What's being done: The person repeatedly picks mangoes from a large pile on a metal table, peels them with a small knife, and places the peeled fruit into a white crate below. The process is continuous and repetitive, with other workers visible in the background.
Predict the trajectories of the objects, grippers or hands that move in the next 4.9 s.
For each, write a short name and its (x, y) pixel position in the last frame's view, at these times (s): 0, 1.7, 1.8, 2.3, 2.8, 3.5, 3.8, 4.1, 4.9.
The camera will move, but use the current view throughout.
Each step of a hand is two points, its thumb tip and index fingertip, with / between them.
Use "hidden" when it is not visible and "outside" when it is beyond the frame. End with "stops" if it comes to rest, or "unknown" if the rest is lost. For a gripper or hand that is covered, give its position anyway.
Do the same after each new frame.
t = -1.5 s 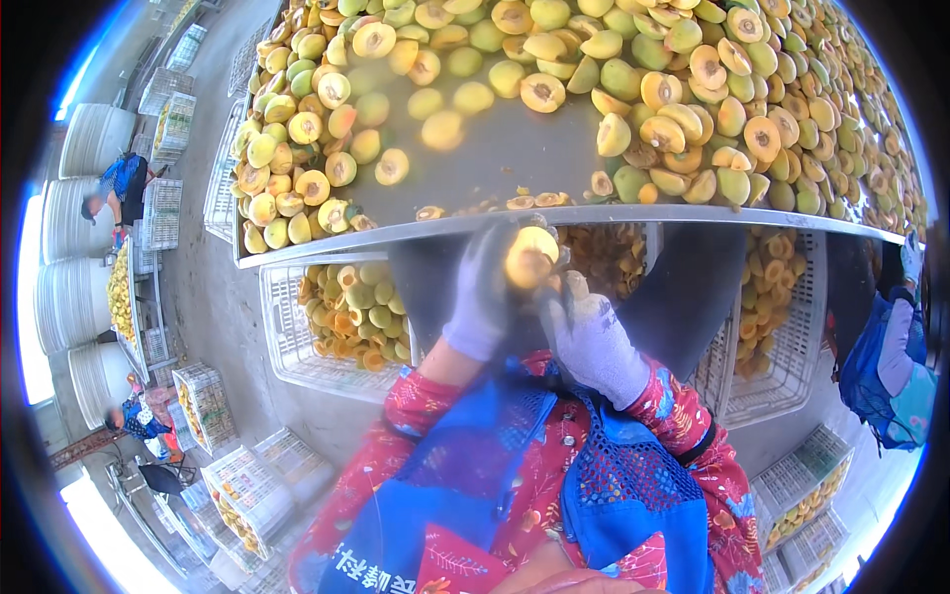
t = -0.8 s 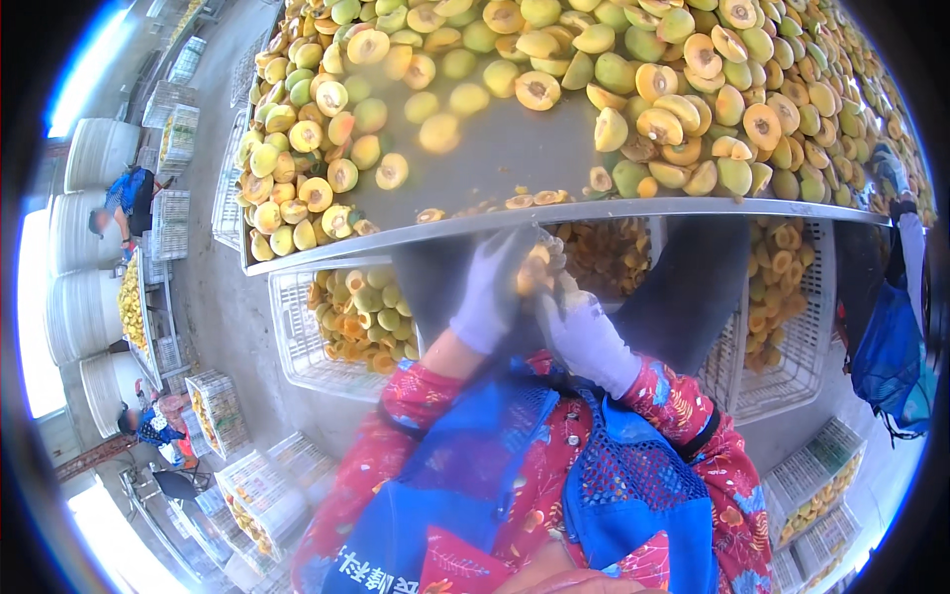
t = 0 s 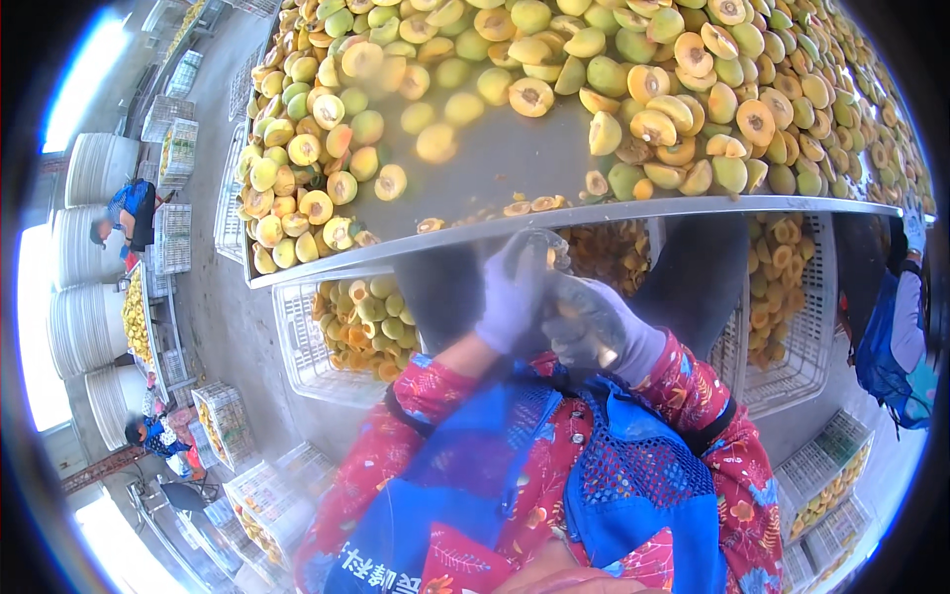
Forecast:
small wooden-handled pitting knife: (582, 327) (586, 315) (589, 312) (585, 288) (541, 260) (570, 304) (574, 305) (562, 304) (768, 15)
yellow fruit half: (389, 181) (389, 181) (389, 181) (434, 163) (503, 242) (523, 246) (537, 260) (526, 264) hidden
left hand: (544, 254)/(549, 244) (435, 334)/(419, 337) (393, 310)/(386, 315) (438, 174)/(425, 153) (493, 225)/(514, 204) (527, 238)/(528, 218) (533, 253)/(535, 231) (526, 260)/(514, 233) outside
right hand: (555, 271)/(543, 300) (575, 284)/(566, 293) (573, 282)/(564, 299) (570, 294)/(566, 282) (536, 285)/(550, 265) (550, 257)/(546, 297) (553, 266)/(550, 303) (559, 265)/(548, 301) (754, 11)/(765, 9)

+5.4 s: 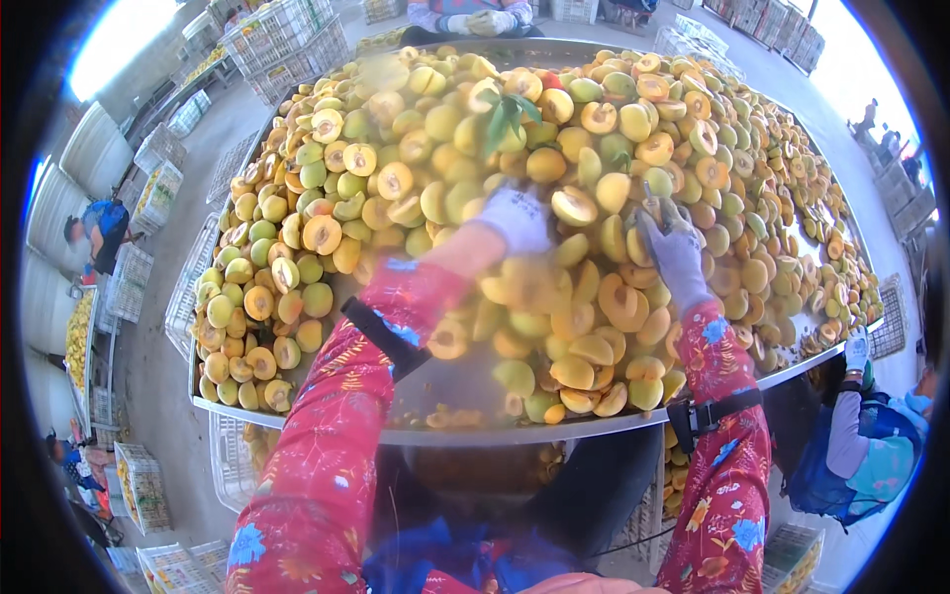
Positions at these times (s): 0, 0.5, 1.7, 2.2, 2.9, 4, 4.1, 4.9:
small wooden-handled pitting knife: (649, 211) hidden (453, 480) (457, 480) (458, 495) (483, 513) (483, 514) (474, 494)
yellow fruit half: hidden hidden (428, 462) (428, 465) (439, 464) (464, 466) (463, 467) (413, 475)
left hand: (553, 238)/(547, 212) (421, 350)/(410, 304) (414, 452)/(431, 433) (441, 473)/(418, 442) (455, 475)/(442, 448) (482, 497)/(464, 465) (487, 504)/(462, 468) (434, 476)/(408, 450)
right hand: (635, 217)/(647, 203) (489, 294)/(505, 271) (443, 496)/(459, 485) (447, 503)/(461, 486) (448, 523)/(438, 491) (470, 485)/(459, 503) (474, 481)/(464, 503) (485, 470)/(463, 495)

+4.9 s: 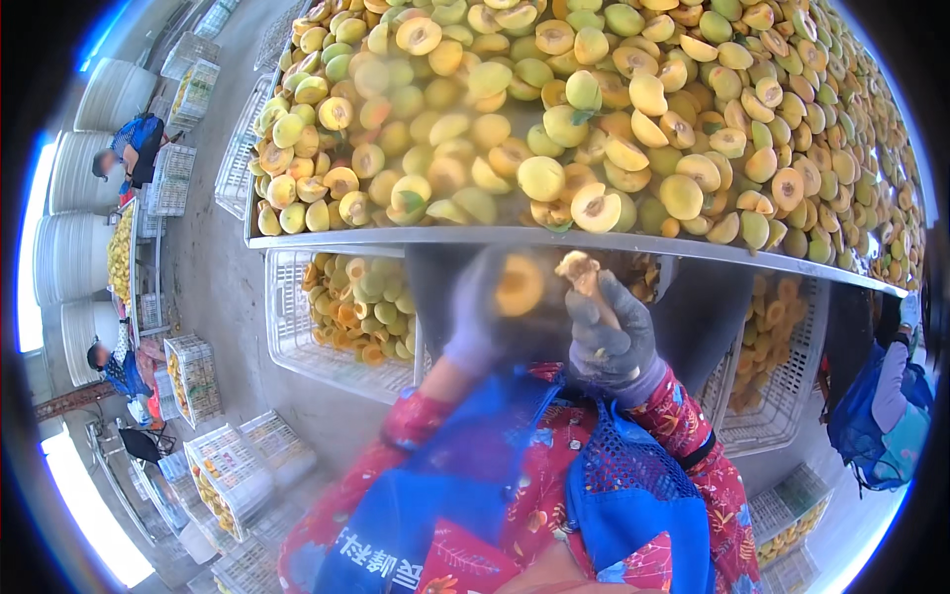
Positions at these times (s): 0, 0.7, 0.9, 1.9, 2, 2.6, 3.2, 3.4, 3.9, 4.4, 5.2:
small wooden-handled pitting knife: (597, 300) (602, 320) (601, 313) (590, 291) (590, 294) (606, 284) (597, 309) (586, 313) (583, 317) (597, 353) (605, 319)
yellow fruit half: hidden hidden (507, 177) (556, 265) (555, 265) (559, 263) (564, 282) (571, 279) (573, 282) (579, 285) (433, 289)
left hand: (541, 286)/(514, 253) (501, 208)/(505, 172) (501, 189)/(491, 158) (536, 247)/(556, 230) (535, 252)/(552, 231) (552, 252)/(558, 231) (551, 269)/(554, 253) (557, 270)/(562, 255) (570, 283)/(565, 260) (574, 295)/(573, 272) (421, 276)/(417, 260)
right hand: (609, 274)/(587, 298) (608, 296)/(579, 290) (608, 297)/(581, 288) (586, 328)/(588, 307) (587, 324)/(587, 307) (586, 306)/(598, 292) (569, 332)/(578, 307) (574, 351)/(566, 302) (570, 347)/(562, 325) (579, 322)/(565, 334) (617, 294)/(584, 288)

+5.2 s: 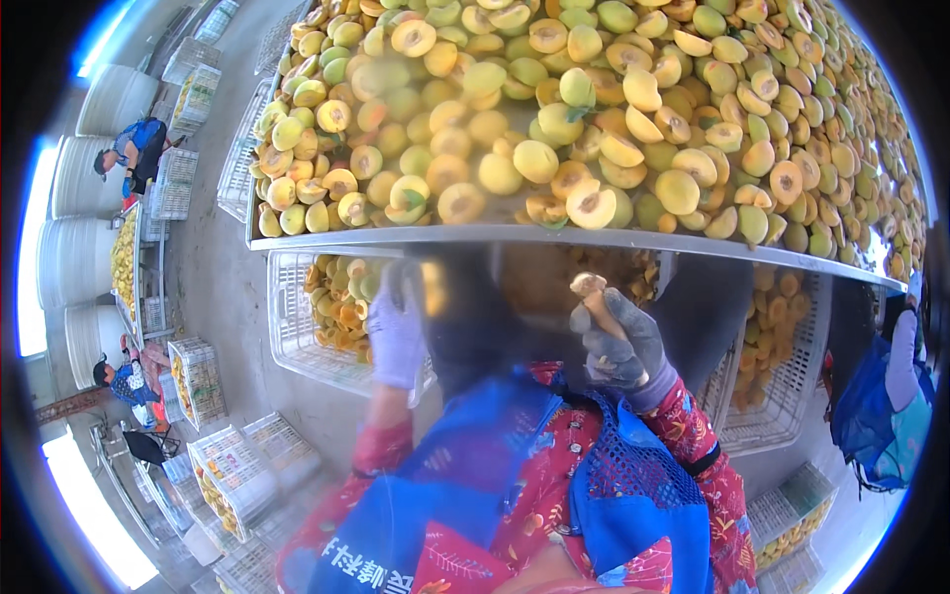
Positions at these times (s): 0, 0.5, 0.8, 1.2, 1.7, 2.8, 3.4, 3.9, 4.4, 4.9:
small wooden-handled pitting knife: (601, 315) (604, 328) (570, 287) (571, 304) (572, 331) (602, 319) (561, 287) (563, 298) (574, 293) (568, 306)
yellow fruit half: (462, 205) (472, 198) (518, 248) (549, 283) (559, 281) hidden hidden hidden hidden hidden
yellow fruit half: (410, 193) (410, 193) (410, 193) (410, 193) (410, 193) (387, 187) (527, 256) (553, 269) (546, 265) (552, 277)
left hand: (418, 275)/(414, 259) (480, 204)/(463, 185) (501, 220)/(521, 213) (539, 255)/(554, 259) (548, 265)/(559, 256) (427, 204)/(402, 176) (488, 208)/(537, 227) (557, 272)/(541, 247) (534, 258)/(544, 238) (559, 277)/(550, 242)
right hand: (613, 289)/(580, 284) (607, 307)/(580, 326) (565, 317)/(573, 301) (562, 334)/(564, 305) (556, 334)/(544, 329) (616, 295)/(573, 301) (561, 328)/(555, 304) (547, 350)/(548, 288) (568, 335)/(562, 301) (557, 338)/(552, 297)

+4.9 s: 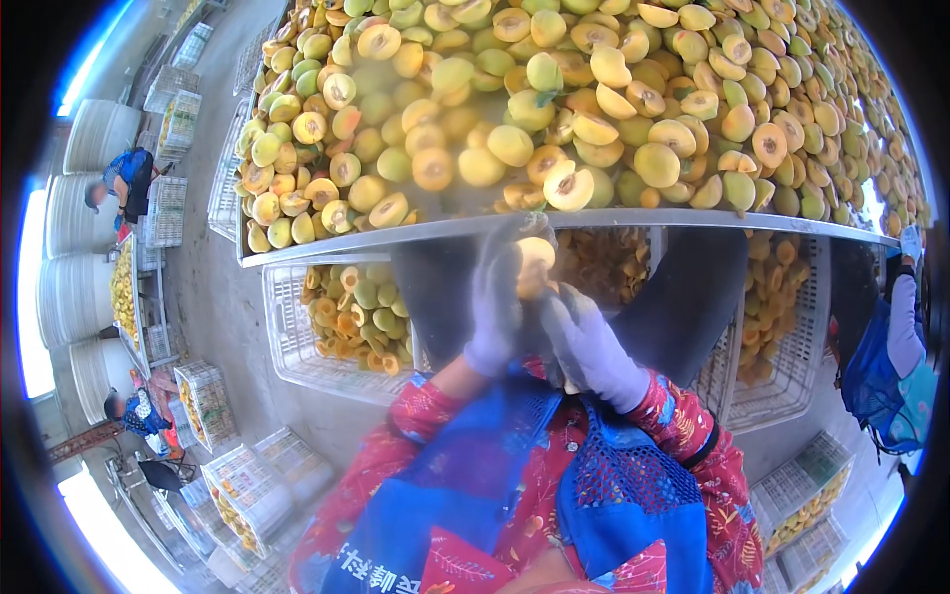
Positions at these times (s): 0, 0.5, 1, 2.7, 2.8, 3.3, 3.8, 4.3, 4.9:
small wooden-handled pitting knife: (552, 293) (566, 329) (574, 328) (595, 311) (593, 311) (550, 279) (562, 320) (577, 306) (569, 303)
yellow fruit half: (432, 168) (432, 168) (432, 168) (452, 172) (458, 181) (524, 263) (537, 257) (549, 264) (542, 263)
left hand: (542, 264)/(528, 230) (548, 271)/(547, 245) (564, 283)/(555, 253) (460, 175)/(437, 154) (463, 181)/(445, 161) (519, 255)/(527, 242) (529, 252)/(524, 235) (542, 263)/(547, 244) (553, 269)/(541, 248)
right hand: (544, 326)/(536, 285) (547, 319)/(536, 318) (562, 283)/(548, 306) (596, 292)/(566, 298) (591, 294)/(561, 302) (545, 314)/(538, 278) (542, 339)/(533, 299) (571, 276)/(555, 297) (575, 273)/(553, 293)

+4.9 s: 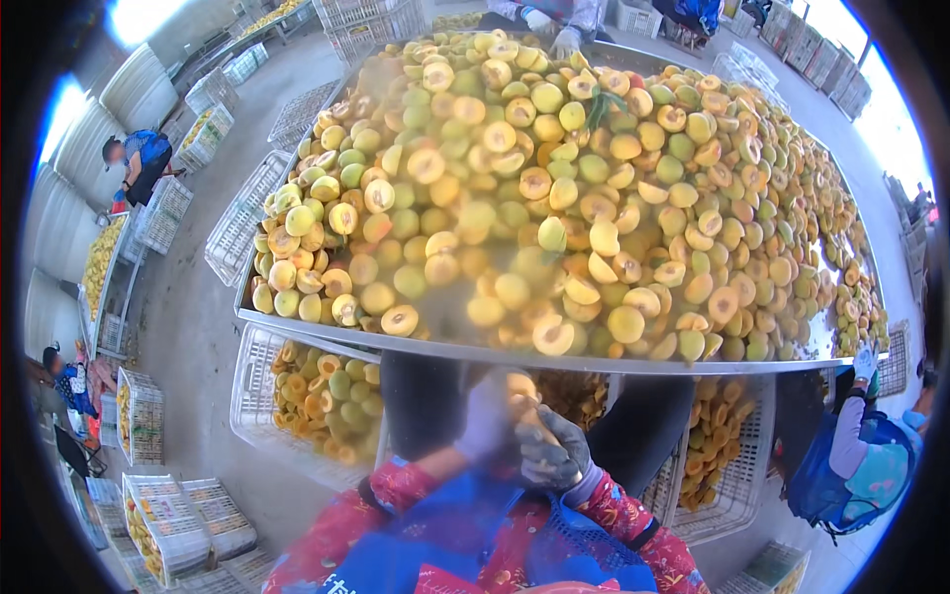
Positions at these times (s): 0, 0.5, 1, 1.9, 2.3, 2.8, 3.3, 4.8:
small wooden-handled pitting knife: (540, 426) (544, 425) (561, 428) (528, 402) (530, 411) (545, 448) (548, 440) (555, 432)
yellow fruit half: (399, 319) (399, 319) (429, 317) (500, 380) (510, 398) (523, 390) (531, 398) hidden
left hand: (528, 398)/(520, 380) (387, 325)/(364, 311) (429, 294)/(450, 293) (498, 372)/(505, 345) (513, 400)/(516, 377) (518, 395)/(520, 371) (525, 393)/(536, 388) (422, 338)/(405, 317)
right hand: (549, 403)/(529, 416) (551, 404)/(515, 404) (568, 405)/(529, 407) (522, 427)/(525, 411) (519, 445)/(516, 415) (528, 424)/(513, 434) (538, 411)/(532, 425) (557, 403)/(537, 413)

